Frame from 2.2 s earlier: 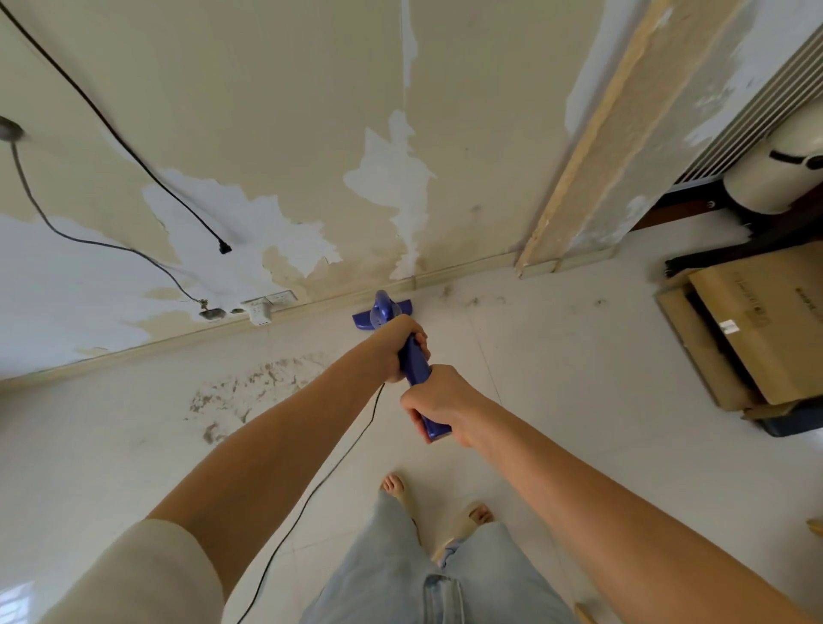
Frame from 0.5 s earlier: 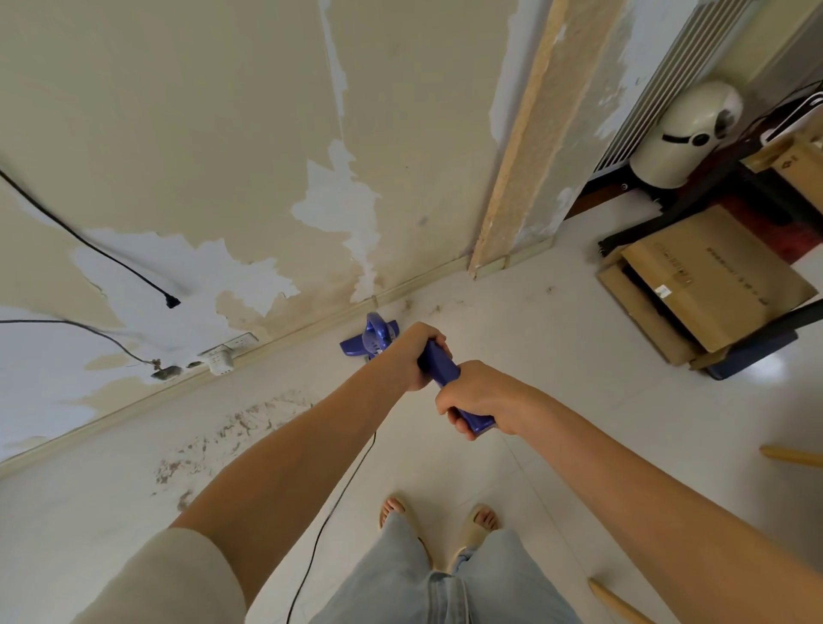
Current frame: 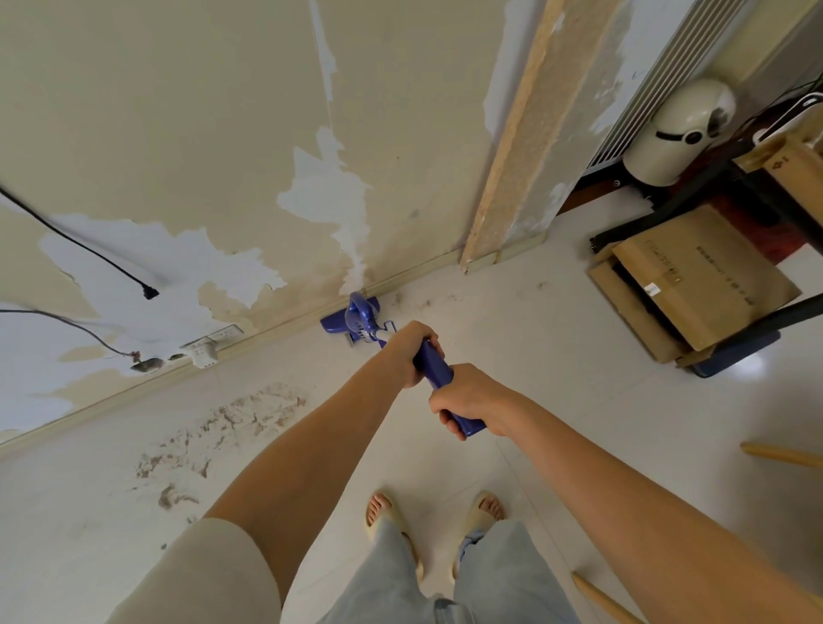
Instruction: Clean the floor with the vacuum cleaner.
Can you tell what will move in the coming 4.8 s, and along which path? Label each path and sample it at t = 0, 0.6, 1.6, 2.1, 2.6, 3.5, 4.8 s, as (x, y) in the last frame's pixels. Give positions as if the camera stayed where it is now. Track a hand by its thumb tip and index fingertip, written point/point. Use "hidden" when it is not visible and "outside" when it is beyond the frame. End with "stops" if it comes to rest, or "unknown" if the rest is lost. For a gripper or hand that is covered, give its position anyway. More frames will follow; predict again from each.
blue corded stick vacuum cleaner: (431, 363) (526, 356) (544, 297) (528, 287) (529, 298) (537, 276) (633, 264)
left hand: (437, 346)/(433, 341) (527, 341)/(524, 333) (538, 288)/(540, 280) (530, 281)/(527, 271) (528, 290)/(526, 280) (532, 269)/(534, 262) (622, 258)/(627, 249)
right hand: (438, 409)/(435, 403) (546, 399)/(540, 390) (559, 331)/(554, 323) (540, 322)/(532, 317) (540, 337)/(530, 328) (558, 313)/(551, 305) (656, 297)/(656, 289)

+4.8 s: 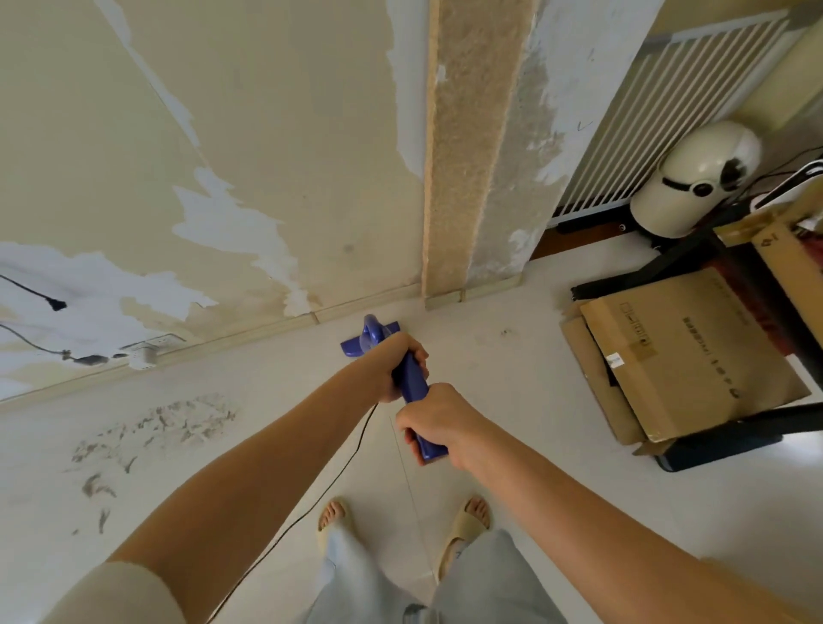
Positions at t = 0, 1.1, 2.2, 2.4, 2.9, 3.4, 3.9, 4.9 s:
blue corded stick vacuum cleaner: (410, 377) (378, 357) (453, 339) (453, 344) (443, 320) (525, 359) (551, 386) (562, 382)
left hand: (424, 361)/(422, 355) (394, 341)/(389, 335) (458, 328)/(459, 320) (460, 334)/(458, 326) (453, 311)/(452, 303) (524, 348)/(528, 343) (550, 374)/(556, 367) (565, 368)/(563, 360)
right hand: (407, 427)/(405, 419) (373, 404)/(371, 394) (456, 385)/(452, 374) (453, 388)/(448, 377) (446, 363)/(440, 356) (545, 410)/(538, 400) (565, 443)/(550, 427) (577, 435)/(565, 422)

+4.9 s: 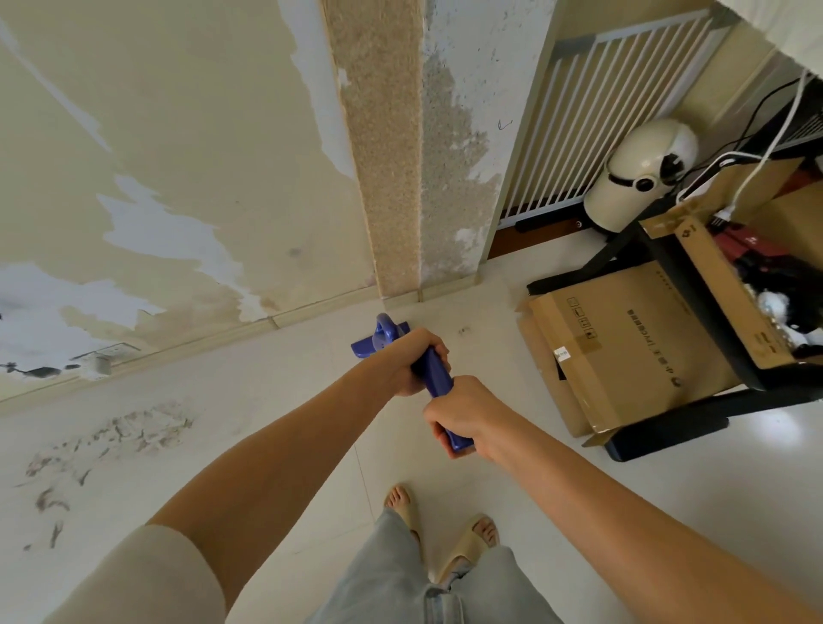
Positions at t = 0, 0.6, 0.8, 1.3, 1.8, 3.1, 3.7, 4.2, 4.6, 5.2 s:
blue corded stick vacuum cleaner: (432, 371) (441, 358) (453, 353) (484, 360) (516, 342) (596, 313) (603, 303) (626, 298) (672, 289) (678, 323)
left hand: (445, 358)/(437, 350) (455, 349)/(447, 338) (465, 347)/(460, 335) (498, 350)/(492, 340) (520, 331)/(518, 323) (600, 305)/(598, 296) (608, 298)/(607, 290) (632, 288)/(630, 281) (668, 285)/(671, 275) (682, 313)/(672, 307)
right hand: (435, 421)/(428, 409) (435, 403)/(433, 389) (444, 399)/(440, 386) (474, 403)/(473, 389) (523, 382)/(520, 377) (608, 350)/(598, 340) (613, 341)/(601, 331) (637, 332)/(626, 324) (686, 329)/(681, 322) (700, 361)/(687, 352)

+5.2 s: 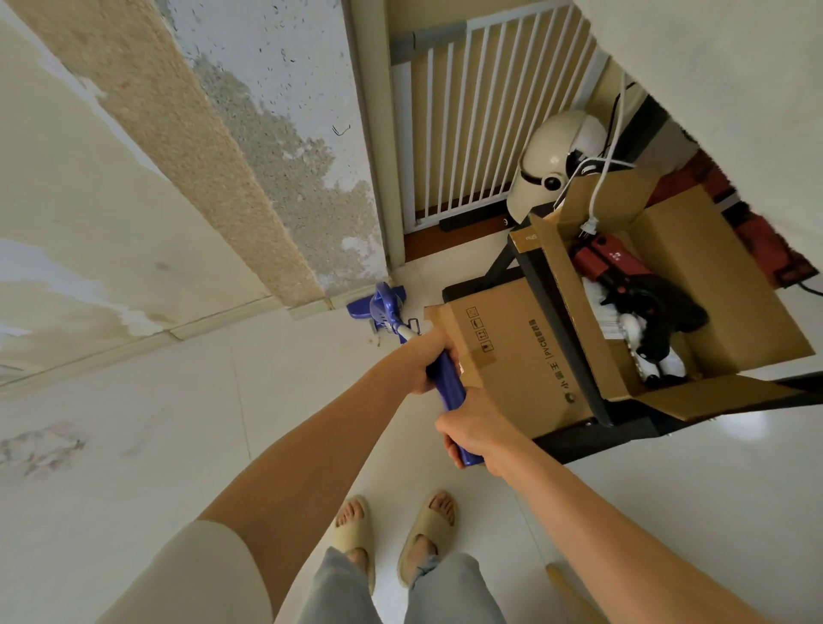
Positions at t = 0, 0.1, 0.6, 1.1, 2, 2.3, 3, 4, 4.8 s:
blue corded stick vacuum cleaner: (445, 377) (444, 389) (382, 514) outside (385, 447) (403, 455) outside outside (351, 548)
left hand: (458, 363)/(453, 354) (457, 373)/(452, 365) (400, 484)/(399, 481) (361, 590)/(355, 592) (402, 419)/(393, 416) (415, 426)/(411, 423) (398, 589)/(400, 543) (379, 600)/(374, 590) (361, 510)/(355, 511)
right hand: (448, 426)/(441, 414) (442, 438)/(437, 421) (359, 600)/(358, 579) outside (367, 494)/(373, 482) (392, 504)/(393, 490) outside outside (340, 617)/(342, 601)

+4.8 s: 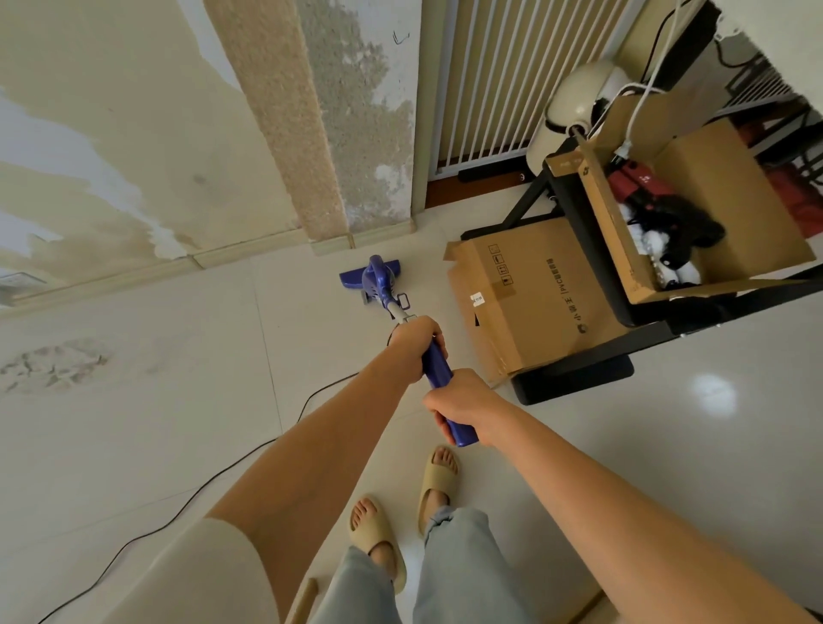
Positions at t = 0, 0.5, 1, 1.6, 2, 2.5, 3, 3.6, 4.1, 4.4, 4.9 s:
blue corded stick vacuum cleaner: (435, 364) (468, 430) (453, 418) (425, 352) (456, 369) (450, 397) (448, 353) (415, 372) (357, 399) (360, 383) (343, 336)
left hand: (439, 342)/(437, 338) (472, 405)/(466, 401) (457, 384)/(456, 383) (431, 327)/(428, 324) (467, 351)/(462, 342) (468, 383)/(466, 372) (459, 335)/(461, 330) (422, 353)/(423, 344) (372, 381)/(363, 377) (371, 360)/(363, 355) (353, 311)/(347, 310)
right hand: (431, 409)/(430, 401) (467, 496)/(467, 494) (450, 474)/(445, 466) (419, 389)/(419, 383) (449, 416)/(452, 402) (425, 453)/(425, 443) (427, 384)/(435, 384) (407, 435)/(402, 423) (347, 473)/(342, 467) (352, 446)/(349, 437) (339, 381)/(343, 374)

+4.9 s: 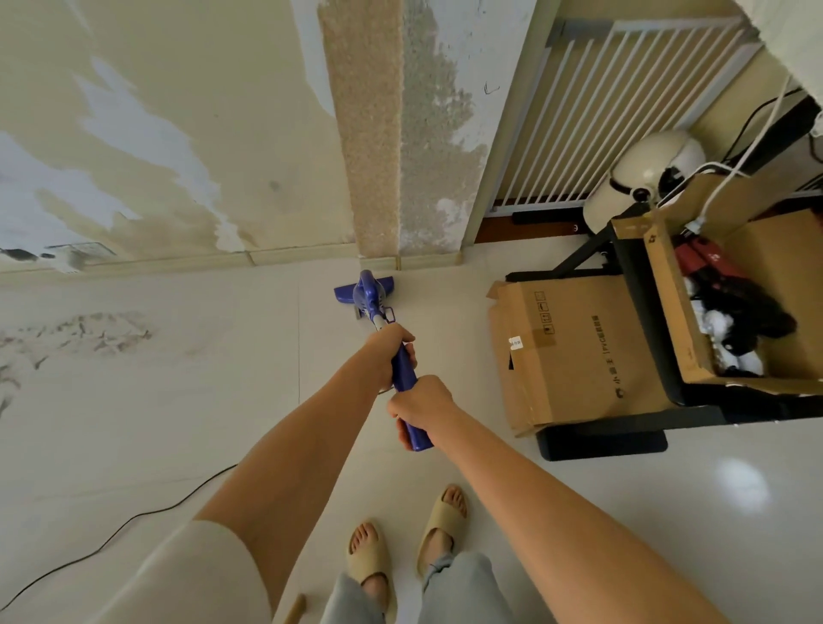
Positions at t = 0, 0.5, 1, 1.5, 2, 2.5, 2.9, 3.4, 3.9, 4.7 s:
blue corded stick vacuum cleaner: (403, 368) (411, 394) (436, 436) (405, 377) (400, 383) (400, 421) (398, 412) (367, 363) (341, 326) (348, 362)
left hand: (414, 345)/(409, 343) (421, 369)/(418, 367) (443, 413)/(440, 410) (414, 356)/(412, 351) (405, 359)/(405, 356) (404, 395)/(399, 395) (393, 390)/(386, 385) (364, 340)/(358, 336) (337, 310)/(335, 305) (351, 345)/(343, 340)
right hand: (395, 413)/(397, 406) (396, 447)/(402, 430) (425, 505)/(426, 492) (406, 431)/(401, 423) (373, 421)/(388, 417) (400, 485)/(396, 479) (406, 474)/(403, 462) (382, 400)/(374, 388) (351, 362)/(348, 356) (359, 414)/(358, 408)

